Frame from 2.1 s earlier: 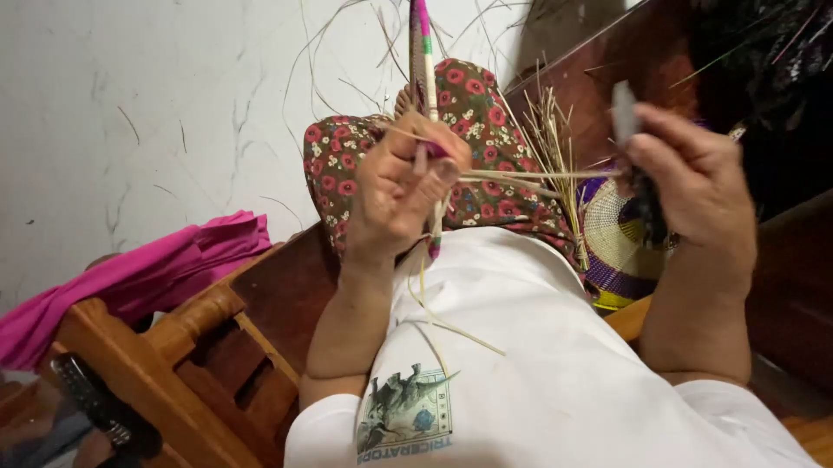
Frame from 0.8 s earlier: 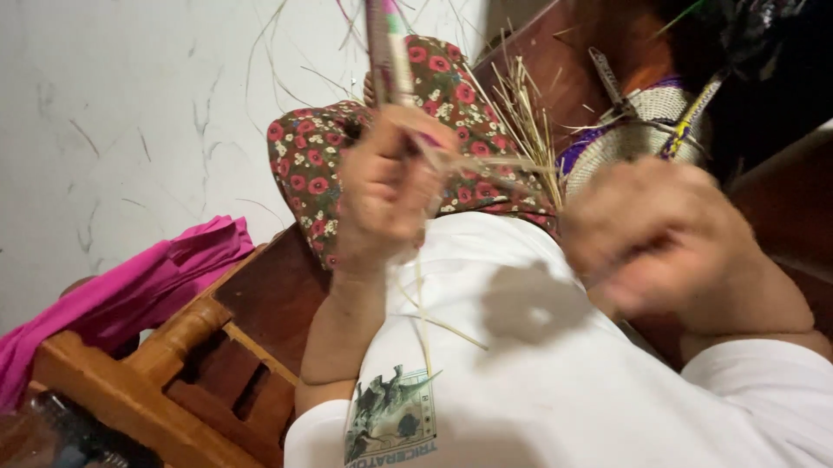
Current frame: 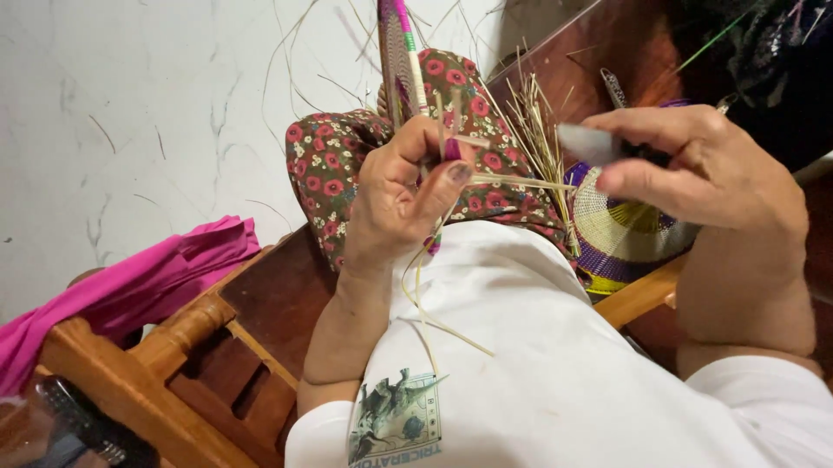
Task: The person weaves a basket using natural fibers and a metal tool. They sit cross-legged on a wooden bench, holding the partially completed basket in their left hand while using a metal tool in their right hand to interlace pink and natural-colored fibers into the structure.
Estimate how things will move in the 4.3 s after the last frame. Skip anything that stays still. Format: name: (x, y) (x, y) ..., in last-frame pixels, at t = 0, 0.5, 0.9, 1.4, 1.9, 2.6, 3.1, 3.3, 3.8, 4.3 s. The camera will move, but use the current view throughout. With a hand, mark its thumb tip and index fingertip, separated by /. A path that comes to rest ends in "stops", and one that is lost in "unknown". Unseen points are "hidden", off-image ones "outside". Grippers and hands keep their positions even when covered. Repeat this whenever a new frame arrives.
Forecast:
round woven basket piece with pink rim: (405, 81) (401, 87) (399, 86) (398, 87) (391, 90) (387, 91) (389, 95) (384, 93) (372, 97) (378, 90)
metal knife with black handle: (609, 146) (587, 166) (587, 166) (574, 181) (569, 175) (572, 175) (555, 210) (579, 251) (600, 120) (556, 151)
right hand: (600, 186)/(581, 136) (570, 202)/(610, 189) (572, 196)/(560, 178) (562, 206)/(611, 197) (561, 196)/(612, 193) (559, 197)/(610, 190) (542, 240)/(607, 200) (568, 288)/(567, 275) (609, 145)/(584, 108) (554, 193)/(520, 129)

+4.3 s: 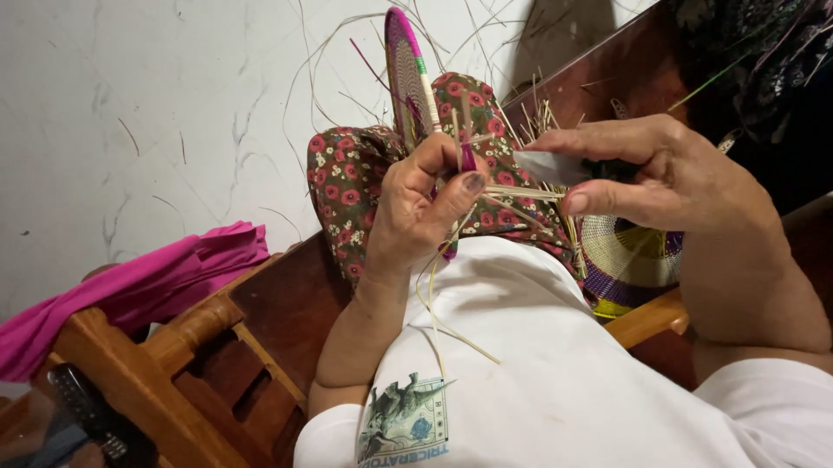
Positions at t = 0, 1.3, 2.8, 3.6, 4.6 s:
round woven basket piece with pink rim: (414, 104) (414, 109) (403, 96) (413, 100) (465, 122)
metal knife with black handle: (573, 169) (615, 236) (557, 167) (544, 215) (599, 164)
left hand: (477, 175)/(476, 182) (489, 185)/(485, 193) (466, 152)/(467, 163) (484, 167)/(485, 173) (535, 206)/(523, 211)
right hand: (570, 208)/(540, 147) (610, 274)/(586, 249) (550, 185)/(533, 186) (533, 235)/(551, 240) (608, 181)/(595, 191)

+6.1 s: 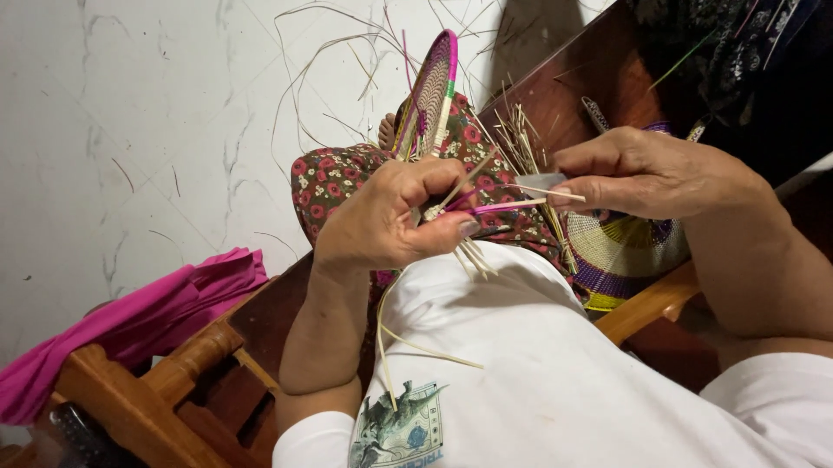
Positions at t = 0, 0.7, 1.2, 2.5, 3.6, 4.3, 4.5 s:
round woven basket piece with pink rim: (427, 120) (429, 126) (428, 119) (409, 131) (404, 134) (407, 121) (409, 120)
metal knife with black handle: (557, 182) (580, 162) (596, 147) (532, 176) (537, 223) (566, 132) (553, 128)
left hand: (472, 221)/(458, 215) (489, 225)/(479, 230) (487, 217)/(454, 217) (496, 223)/(487, 224) (490, 237)/(472, 238) (478, 206)/(466, 216) (480, 203)/(461, 213)
right hand: (559, 195)/(596, 209) (703, 333)/(657, 298) (595, 169)/(622, 182) (525, 201)/(523, 208) (542, 242)/(575, 236) (574, 142)/(597, 162) (551, 159)/(526, 129)

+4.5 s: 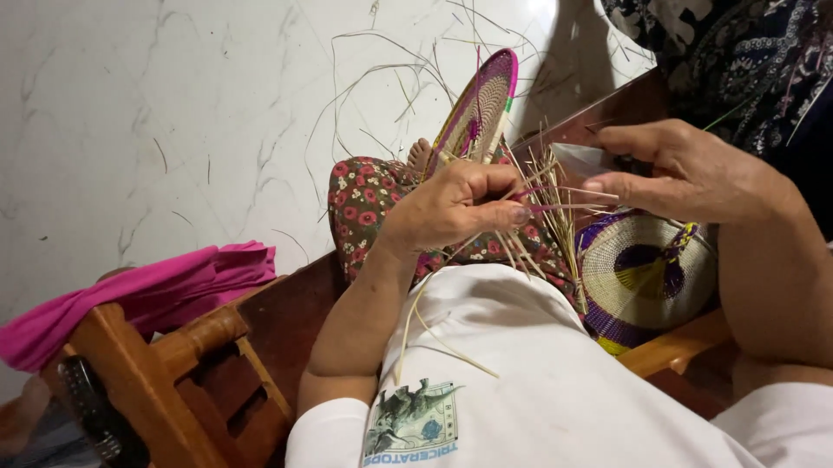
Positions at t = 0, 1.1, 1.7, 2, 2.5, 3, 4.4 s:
metal knife with black handle: (596, 160) (593, 201) (609, 271) (655, 215) (631, 203) (617, 220) (574, 195)
left hand: (525, 214)/(504, 221) (520, 236)/(507, 242) (534, 252)/(522, 255) (529, 230)/(510, 239) (529, 234)/(510, 237) (527, 239)/(517, 241) (539, 248)/(529, 251)
right hand: (592, 186)/(569, 159) (587, 222)/(588, 235) (644, 291)/(649, 308) (664, 232)/(703, 239) (620, 245)/(673, 223) (611, 238)/(657, 236) (567, 223)/(588, 208)

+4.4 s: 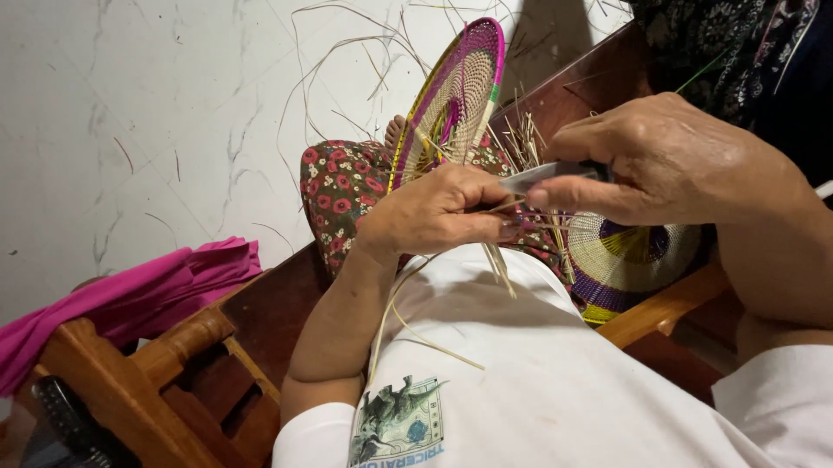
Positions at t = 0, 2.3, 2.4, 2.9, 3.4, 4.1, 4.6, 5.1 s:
round woven basket piece with pink rim: (448, 120) (435, 172) (436, 192) (379, 217) (369, 219) (365, 230) (362, 239) (376, 236)
metal knife with black handle: (549, 173) hidden hidden (495, 206) (471, 257) (433, 169) (427, 160) (433, 161)
left hand: (516, 233)/(505, 236) (294, 156)/(304, 168) (311, 180)/(319, 192) (298, 172)/(307, 176) (305, 178)/(314, 171) (316, 185)/(313, 166) (322, 197)/(318, 181) (353, 194)/(348, 183)

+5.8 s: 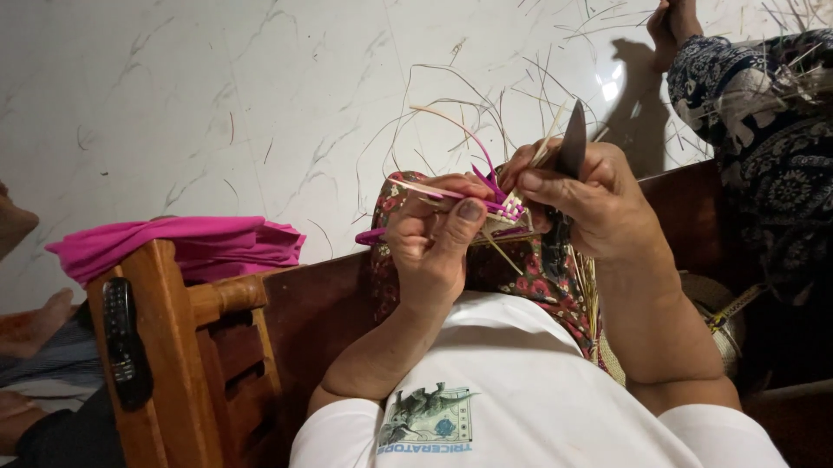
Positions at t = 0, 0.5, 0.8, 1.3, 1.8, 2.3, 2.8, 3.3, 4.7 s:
metal knife with black handle: (568, 175) (566, 183) (562, 187) (564, 193) (560, 192) (556, 192) (553, 193) (560, 188) (575, 191)
left hand: (487, 203)/(484, 193) (504, 239)/(506, 229) (484, 238)/(484, 223) (469, 229)/(473, 217) (464, 225)/(465, 211) (465, 216)/(455, 204) (488, 261)/(498, 238) (464, 224)/(470, 206) (502, 232)/(488, 219)
right hand: (523, 180)/(524, 180) (519, 190)/(516, 193) (514, 195)/(509, 194) (514, 197)/(506, 200) (512, 196)/(506, 200) (505, 193)/(499, 197) (504, 197)/(499, 204) (496, 204)/(491, 208) (514, 202)/(522, 205)

